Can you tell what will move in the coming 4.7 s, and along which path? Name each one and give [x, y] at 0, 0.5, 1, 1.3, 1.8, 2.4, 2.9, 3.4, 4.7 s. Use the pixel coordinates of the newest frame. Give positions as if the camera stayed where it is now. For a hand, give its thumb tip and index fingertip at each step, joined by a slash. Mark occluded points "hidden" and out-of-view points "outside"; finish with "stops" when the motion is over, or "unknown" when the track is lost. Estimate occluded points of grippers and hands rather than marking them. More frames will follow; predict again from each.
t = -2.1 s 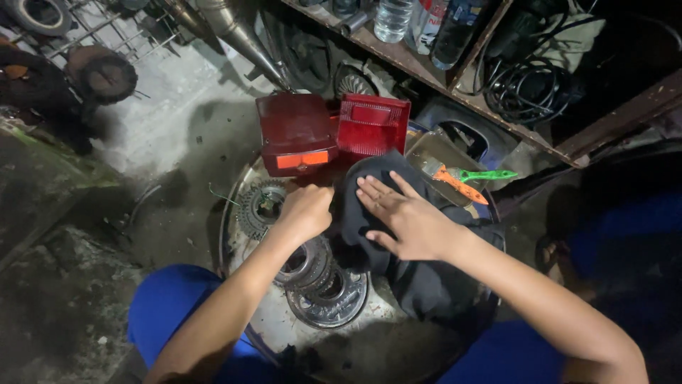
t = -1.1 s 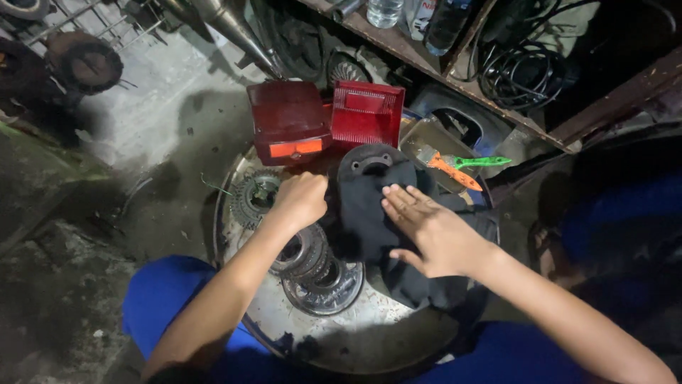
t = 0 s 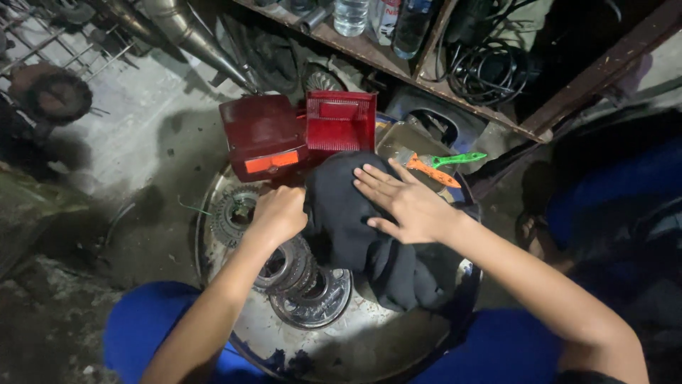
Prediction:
left hand: [298, 214]/[297, 208] [295, 210]/[294, 209] [291, 207]/[293, 210] [295, 212]/[296, 210] [295, 211]/[294, 206] [295, 207]/[292, 208] [297, 204]/[298, 207] [300, 212]/[294, 206] [289, 202]/[290, 210]
right hand: [371, 223]/[357, 183] [373, 264]/[360, 206] [355, 255]/[341, 206] [348, 235]/[334, 191] [368, 244]/[368, 192] [344, 241]/[337, 192] [352, 258]/[347, 206] [359, 245]/[374, 190] [328, 261]/[332, 203]

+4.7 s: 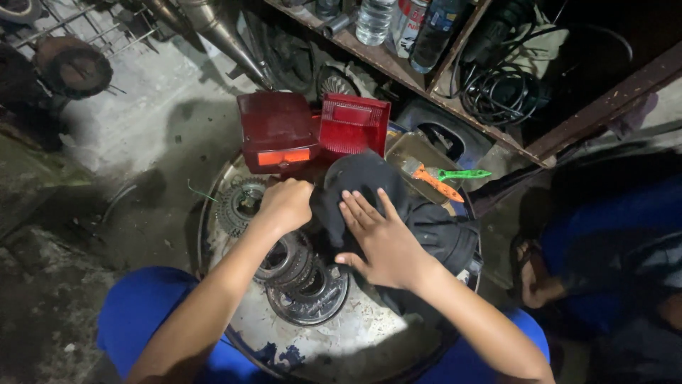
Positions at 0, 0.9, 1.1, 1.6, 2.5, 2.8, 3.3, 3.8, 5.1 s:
dark gray cloth: [390, 230] [389, 237] [389, 235] [405, 231] [398, 237] [398, 233] [403, 244] [395, 237] [395, 239]
left hand: [299, 201]/[299, 209] [314, 223]/[304, 208] [304, 208]/[299, 209] [311, 222]/[302, 214] [310, 217]/[301, 212] [307, 217]/[301, 211] [315, 222]/[303, 211] [308, 216]/[300, 212] [314, 224]/[304, 211]
right hand: [335, 262]/[344, 205] [343, 210]/[354, 167] [325, 240]/[333, 188] [346, 267]/[366, 219] [334, 245]/[349, 187] [336, 280]/[345, 217] [361, 238]/[383, 197] [329, 241]/[340, 190] [362, 223]/[375, 186]

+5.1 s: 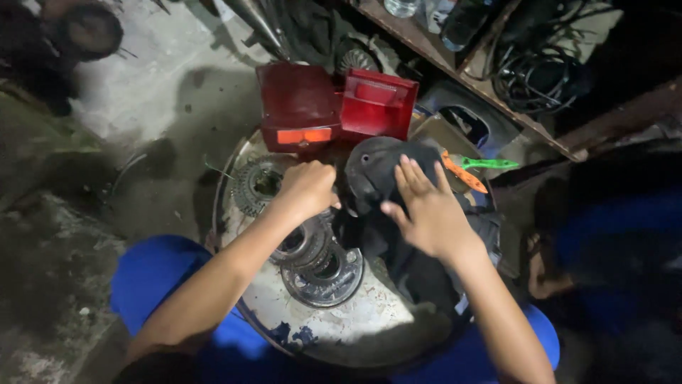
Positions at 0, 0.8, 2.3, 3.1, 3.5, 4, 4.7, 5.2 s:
left hand: [332, 205]/[322, 191] [330, 203]/[320, 193] [324, 192]/[317, 194] [327, 200]/[321, 193] [325, 193]/[321, 192] [320, 190]/[321, 190] [321, 197]/[323, 189] [324, 202]/[322, 191]
right hand: [385, 208]/[400, 169] [372, 215]/[380, 166] [342, 230]/[358, 179] [369, 201]/[388, 161] [357, 252]/[373, 198] [377, 238]/[388, 197] [404, 198]/[405, 197] [388, 204]/[399, 168]

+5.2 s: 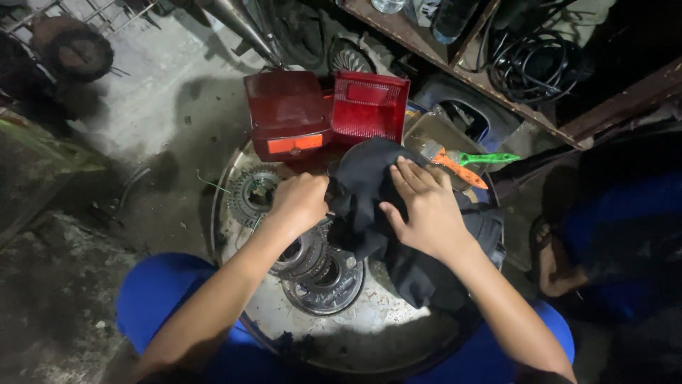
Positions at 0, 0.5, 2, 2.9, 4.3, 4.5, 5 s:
right hand: [382, 205]/[392, 167] [371, 197]/[380, 153] [376, 203]/[383, 144] [343, 218]/[343, 162] [360, 279]/[369, 212] [365, 263]/[379, 205] [374, 257]/[394, 200]

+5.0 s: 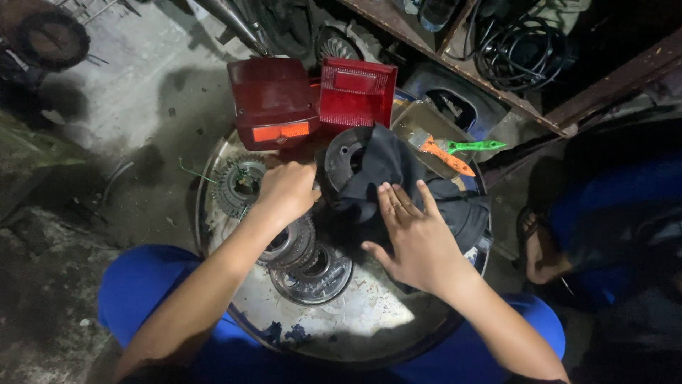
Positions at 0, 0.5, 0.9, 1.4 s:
right hand: [363, 245]/[382, 187] [348, 264]/[359, 195] [350, 262]/[361, 194] [375, 235]/[373, 186]

